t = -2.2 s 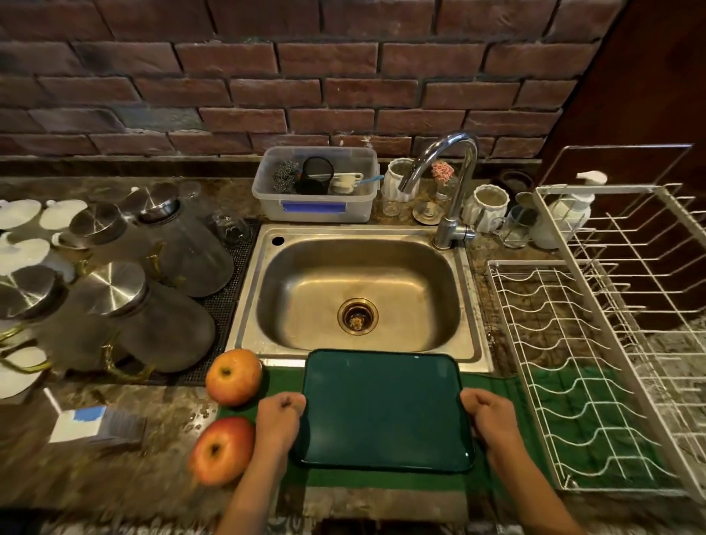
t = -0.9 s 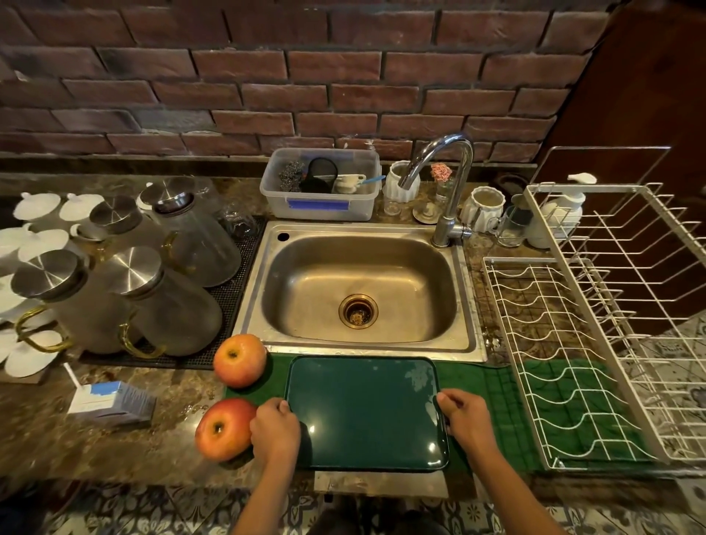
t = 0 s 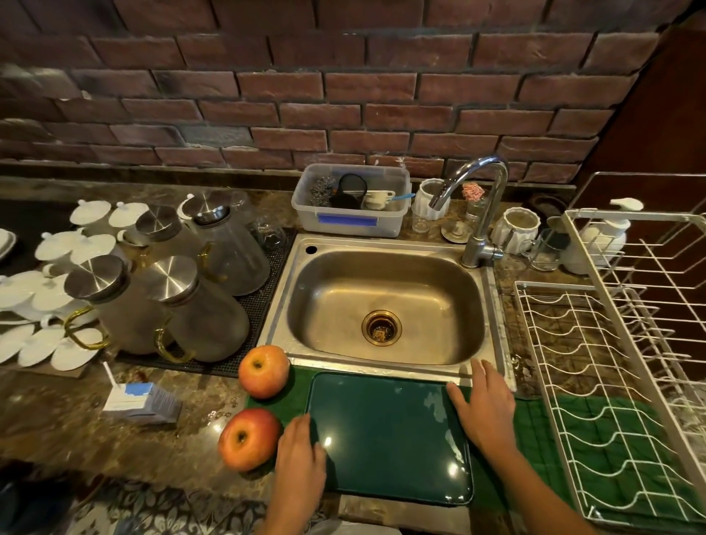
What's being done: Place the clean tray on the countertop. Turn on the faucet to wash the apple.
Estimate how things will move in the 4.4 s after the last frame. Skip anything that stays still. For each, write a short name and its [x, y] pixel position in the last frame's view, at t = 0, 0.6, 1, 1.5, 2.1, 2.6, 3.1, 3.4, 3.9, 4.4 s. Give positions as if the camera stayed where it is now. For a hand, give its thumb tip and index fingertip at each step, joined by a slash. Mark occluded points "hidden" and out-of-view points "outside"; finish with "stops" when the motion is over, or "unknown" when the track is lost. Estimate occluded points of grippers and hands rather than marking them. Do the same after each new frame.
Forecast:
red apple: [249, 439] [253, 436] [255, 434] [270, 428] [364, 312] [401, 277] [400, 275] [401, 276] [406, 276] [407, 275]
chrome faucet handle: [496, 252] [496, 252] [496, 252] [496, 252] [496, 252] [496, 252] [501, 247] [501, 249] [504, 246] [502, 232]
left hand: [317, 443]/[308, 412] [269, 442]/[221, 414] [282, 447]/[221, 419] [296, 439]/[245, 406] [387, 323]/[350, 286] [423, 282]/[390, 250] [422, 279]/[392, 248] [423, 279]/[392, 248] [428, 277]/[398, 246] [424, 260]/[400, 247]
right hand: [451, 385]/[472, 364] [449, 384]/[467, 369] [450, 386]/[467, 374] [451, 386]/[468, 372] [450, 382]/[466, 366] [455, 349]/[459, 372] [512, 227]/[510, 241] [513, 232]/[510, 247] [517, 234]/[512, 248] [428, 250]/[415, 250]

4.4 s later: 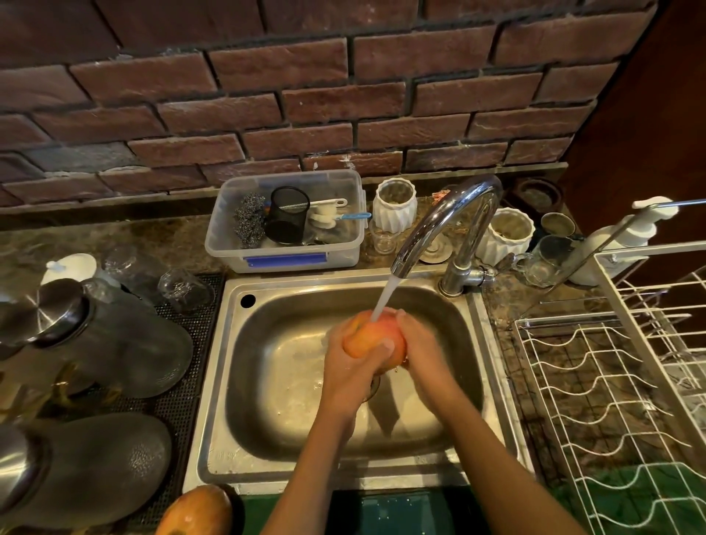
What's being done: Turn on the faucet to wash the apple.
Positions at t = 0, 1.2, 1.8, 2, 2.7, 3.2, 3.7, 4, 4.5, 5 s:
red apple: [374, 339] [374, 363] [370, 355] [370, 360] [371, 360] [366, 358] [366, 349] [360, 349] [372, 347] [359, 352]
left hand: [395, 339]/[358, 310] [344, 341]/[362, 343] [344, 330]/[363, 330] [368, 331]/[363, 320] [368, 332]/[367, 319] [348, 332]/[360, 327] [334, 328]/[353, 327] [353, 319]/[358, 316] [342, 317]/[360, 324] [342, 323]/[356, 322]
right hand: [398, 310]/[380, 309] [366, 335]/[367, 327] [359, 339]/[370, 317] [380, 328]/[374, 331] [387, 325]/[373, 329] [375, 331]/[369, 330] [355, 350]/[376, 324] [377, 322]/[369, 329] [381, 322]/[381, 306] [371, 327]/[370, 321]

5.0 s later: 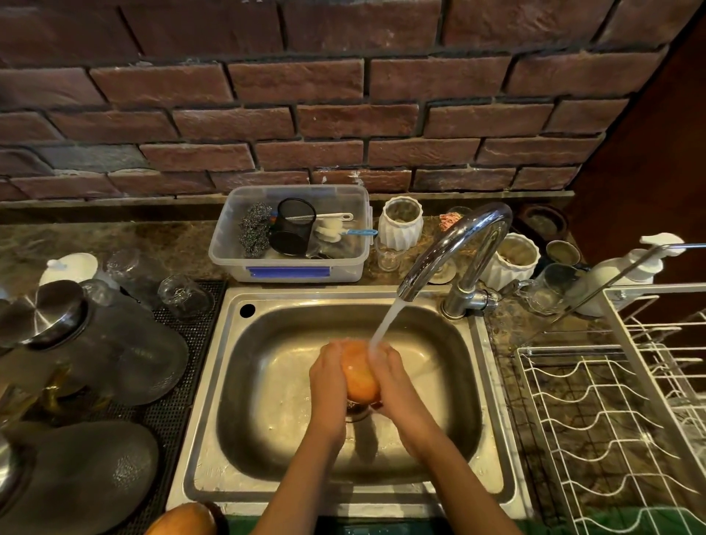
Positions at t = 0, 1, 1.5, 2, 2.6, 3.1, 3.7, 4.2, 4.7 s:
red apple: [359, 372] [378, 380] [364, 382] [366, 388] [356, 411] [320, 506] outside outside outside
left hand: [343, 341]/[357, 341] [404, 398]/[370, 343] [389, 396]/[354, 351] [392, 402]/[355, 357] [386, 441]/[345, 384] outside/[305, 491] outside outside outside/[150, 533]
right hand: [372, 347]/[370, 340] [415, 342]/[380, 365] [450, 512]/[463, 465] [450, 514]/[455, 482] [449, 528]/[455, 486] [454, 534]/[459, 480] [453, 526]/[460, 485] stops

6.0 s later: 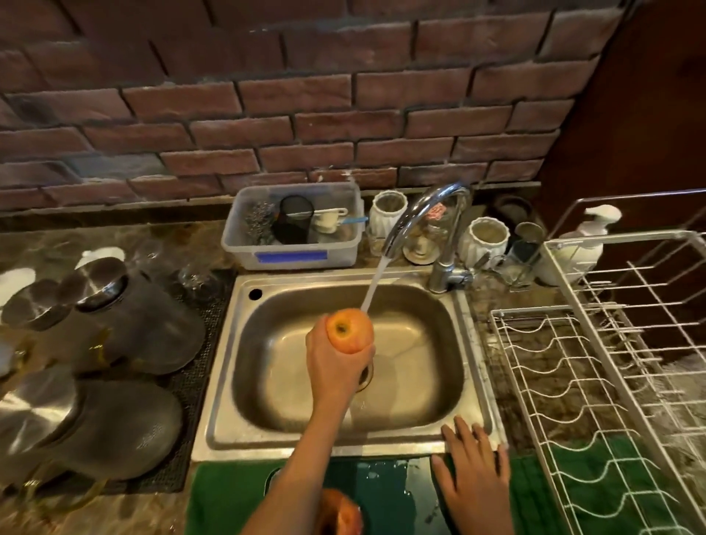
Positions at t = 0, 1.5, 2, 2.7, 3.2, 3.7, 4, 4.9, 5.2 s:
orange-yellow apple: [350, 331] [368, 332] [366, 334] [371, 342] [365, 336] [364, 333] [363, 340] [370, 339] [371, 347]
left hand: [377, 345]/[331, 311] [360, 294]/[363, 288] [365, 294]/[364, 283] [366, 303]/[371, 297] [368, 301]/[364, 290] [356, 295]/[356, 292] [354, 301]/[363, 294] [396, 355]/[359, 300] [399, 364]/[364, 313]
right hand: [432, 456]/[436, 451] [384, 292]/[362, 309] [385, 292]/[372, 303] [378, 294]/[367, 305] [369, 305]/[359, 311] [371, 296]/[360, 295] [362, 301]/[357, 301] [397, 316]/[376, 321] [395, 322]/[378, 326]

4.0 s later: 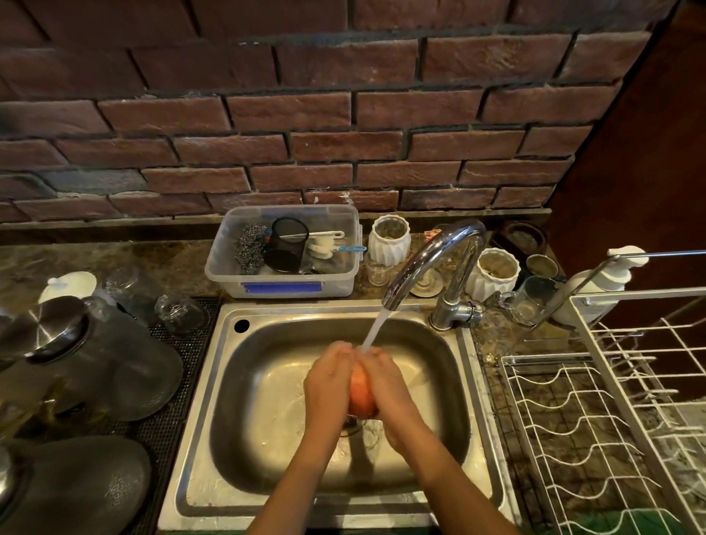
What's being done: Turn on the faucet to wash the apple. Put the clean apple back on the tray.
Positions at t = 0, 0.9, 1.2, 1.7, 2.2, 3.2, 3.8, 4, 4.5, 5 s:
orange-yellow apple: [359, 387] [366, 387] [368, 398] [364, 413] [372, 439] outside outside outside outside outside
left hand: [349, 348]/[360, 342] [397, 422]/[355, 350] [400, 434]/[360, 366] [395, 444]/[349, 380] [405, 477]/[357, 405] outside outside outside outside outside/[261, 525]
right hand: [359, 349]/[353, 346] [398, 367]/[374, 371] [395, 374]/[376, 377] [429, 447]/[429, 415] outside/[472, 506] outside/[475, 490] stops

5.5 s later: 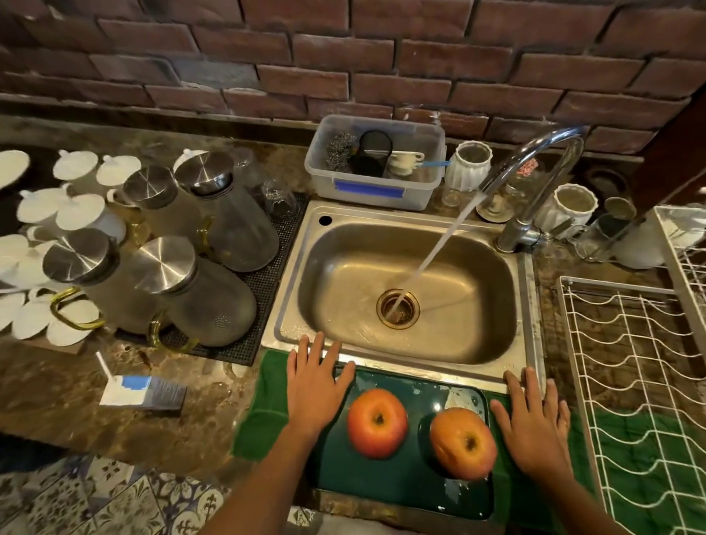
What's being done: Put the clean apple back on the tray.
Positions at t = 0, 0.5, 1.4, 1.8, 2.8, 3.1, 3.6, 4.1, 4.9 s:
left hand: [350, 362]/[338, 344] [352, 363]/[339, 342] [351, 364]/[338, 346] [350, 363]/[338, 347] [350, 361]/[338, 345] [352, 360]/[340, 346] [342, 381]/[315, 368] [372, 414]/[338, 390] [381, 412]/[333, 381]
right hand: [497, 400]/[510, 370] [499, 367]/[518, 341] [578, 215]/[544, 218] [573, 219]/[542, 218] [561, 215]/[543, 217] [545, 255]/[540, 251] [518, 403]/[509, 394] [480, 440]/[476, 425] [480, 437]/[475, 430]

